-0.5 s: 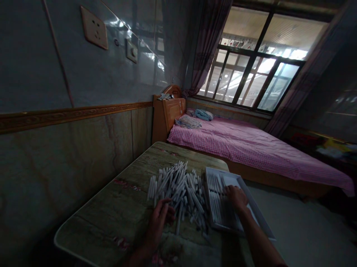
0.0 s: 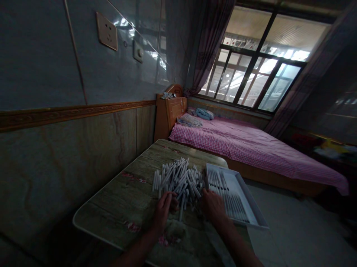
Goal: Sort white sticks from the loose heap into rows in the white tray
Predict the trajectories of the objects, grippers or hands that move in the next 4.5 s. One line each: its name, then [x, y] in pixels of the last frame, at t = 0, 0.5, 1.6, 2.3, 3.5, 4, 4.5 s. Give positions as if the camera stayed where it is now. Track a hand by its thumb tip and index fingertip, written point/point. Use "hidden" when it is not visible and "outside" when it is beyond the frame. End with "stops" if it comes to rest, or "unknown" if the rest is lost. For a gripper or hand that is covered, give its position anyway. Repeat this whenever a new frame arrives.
white pen-like stick: hidden hidden [164, 191] [163, 192] [171, 196] stops
left hand: [172, 192]/[176, 197] [176, 196]/[178, 197] [166, 190]/[165, 191] [165, 189]/[164, 192] [172, 195]/[173, 196] [172, 194]/[170, 194] [173, 195]/[173, 196]
right hand: [205, 198]/[202, 197] [200, 203]/[195, 196] [193, 210]/[189, 209] [188, 217]/[184, 214] [190, 206]/[185, 199] [190, 206]/[188, 207] [191, 206]/[189, 203]

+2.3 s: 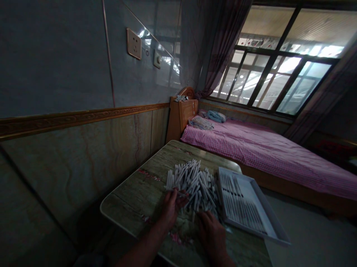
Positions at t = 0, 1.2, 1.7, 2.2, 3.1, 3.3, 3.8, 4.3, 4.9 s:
white pen-like stick: [177, 191] [185, 196] [183, 194] [185, 195] [188, 198] stops
left hand: [179, 189]/[177, 191] [187, 195]/[186, 196] [186, 194]/[183, 193] [187, 195]/[186, 196] [190, 199]/[187, 197] [191, 200]/[188, 198] [192, 201]/[188, 200] [193, 202]/[190, 201] [194, 203]/[190, 203]
right hand: [201, 218]/[197, 216] [204, 207]/[199, 200] [203, 208]/[200, 209] [204, 208]/[202, 205] [201, 209]/[199, 208] [201, 208]/[198, 209] [201, 210]/[196, 213] [201, 210]/[197, 215] [201, 212]/[196, 218]

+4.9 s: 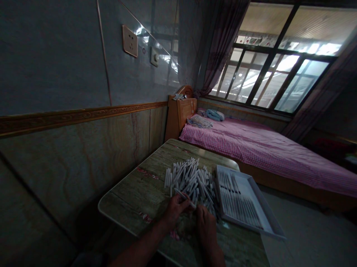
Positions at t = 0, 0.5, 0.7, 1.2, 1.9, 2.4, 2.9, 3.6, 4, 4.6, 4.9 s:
white pen-like stick: [186, 198] [190, 197] [211, 196] [219, 196] [208, 197] [205, 194] [200, 197] [197, 198] [197, 200] [196, 207] [195, 205]
left hand: [192, 201]/[188, 200] [194, 202]/[191, 200] [195, 195]/[198, 194] [198, 190]/[200, 195] [184, 180]/[183, 180] [186, 185]/[182, 183] [182, 191]/[184, 187] [177, 192]/[181, 192] [178, 193]/[180, 194] [176, 199]/[180, 201] [180, 200]/[180, 196]
right hand: [199, 209]/[194, 215] [196, 206]/[192, 211] [211, 204]/[207, 203] [214, 203]/[208, 204] [202, 205]/[199, 202] [204, 206]/[200, 202] [204, 207]/[199, 203] [203, 208]/[198, 203] [201, 208]/[196, 204] [199, 206]/[195, 213] [199, 205]/[194, 210]

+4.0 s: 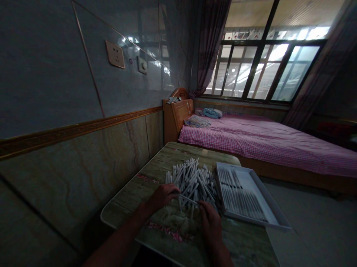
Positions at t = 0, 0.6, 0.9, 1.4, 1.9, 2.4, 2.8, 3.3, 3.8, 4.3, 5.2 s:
white pen-like stick: [189, 199] [188, 206] [188, 204] [184, 200] [200, 190] [244, 176] [234, 176] [222, 162] stops
heap of white sticks: [191, 180] [191, 180] [191, 180] [191, 180] [191, 180] [191, 180] [189, 180] [190, 180] [194, 178] [196, 173] [193, 168]
left hand: [178, 195]/[180, 195] [176, 201]/[180, 203] [180, 202]/[180, 198] [178, 189]/[179, 192] [168, 184]/[172, 185] [170, 186]/[171, 186] [174, 191]/[172, 184] [185, 213]/[180, 186] [194, 213]/[187, 184] [201, 203]/[193, 179] [180, 176]/[182, 174]
right hand: [201, 207]/[197, 204] [200, 205]/[197, 213] [200, 204]/[196, 210] [197, 207]/[193, 210] [205, 199]/[204, 205] [249, 183]/[248, 188] [242, 179]/[240, 181] [212, 215]/[213, 198] [215, 208]/[211, 196] [213, 200]/[210, 187] [201, 192]/[196, 187]

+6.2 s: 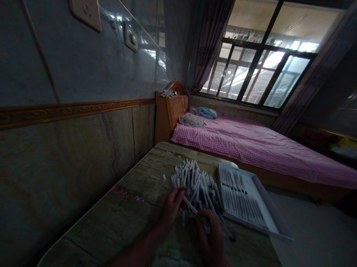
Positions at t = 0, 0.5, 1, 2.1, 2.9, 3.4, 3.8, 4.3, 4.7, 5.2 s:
white pen-like stick: [189, 204] [184, 193] [176, 189] [179, 191] [180, 190] [183, 193] [186, 195] [186, 196] stops
left hand: [184, 190]/[185, 188] [183, 190]/[184, 192] [177, 186]/[176, 189] [180, 188]/[180, 191] [181, 188]/[180, 190] [187, 193]/[183, 192] [189, 195]/[184, 194] [189, 196]/[185, 195] [189, 197]/[186, 196] [190, 198]/[187, 197]
right hand: [200, 219]/[199, 216] [200, 215]/[199, 205] [196, 216]/[191, 214] [221, 207]/[218, 206] [192, 219]/[189, 217] [205, 208]/[201, 205] [207, 206]/[205, 203] [207, 206]/[205, 205] [205, 207]/[203, 208] [207, 208]/[203, 211]

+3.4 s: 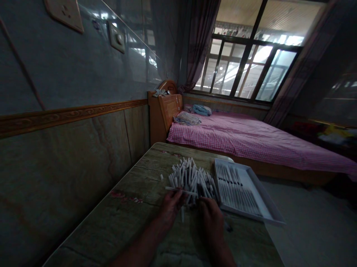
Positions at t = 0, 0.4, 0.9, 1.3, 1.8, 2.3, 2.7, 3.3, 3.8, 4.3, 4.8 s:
white pen-like stick: [181, 191] [183, 193] [184, 193] [184, 195] [185, 195] [185, 197] [186, 198] [186, 197] [186, 197] [185, 195] [220, 193]
left hand: [184, 191]/[181, 190] [186, 192]/[182, 192] [187, 193]/[183, 192] [187, 194]/[183, 193] [187, 195]/[184, 195] [189, 197]/[186, 196] [188, 196]/[186, 196] [189, 196]/[186, 196] [189, 196]/[185, 196] [189, 195]/[185, 193] [183, 189]/[181, 187]
right hand: [203, 203]/[199, 200] [205, 201]/[203, 198] [204, 201]/[202, 200] [202, 202]/[200, 203] [204, 203]/[201, 206] [205, 203]/[203, 212] unknown

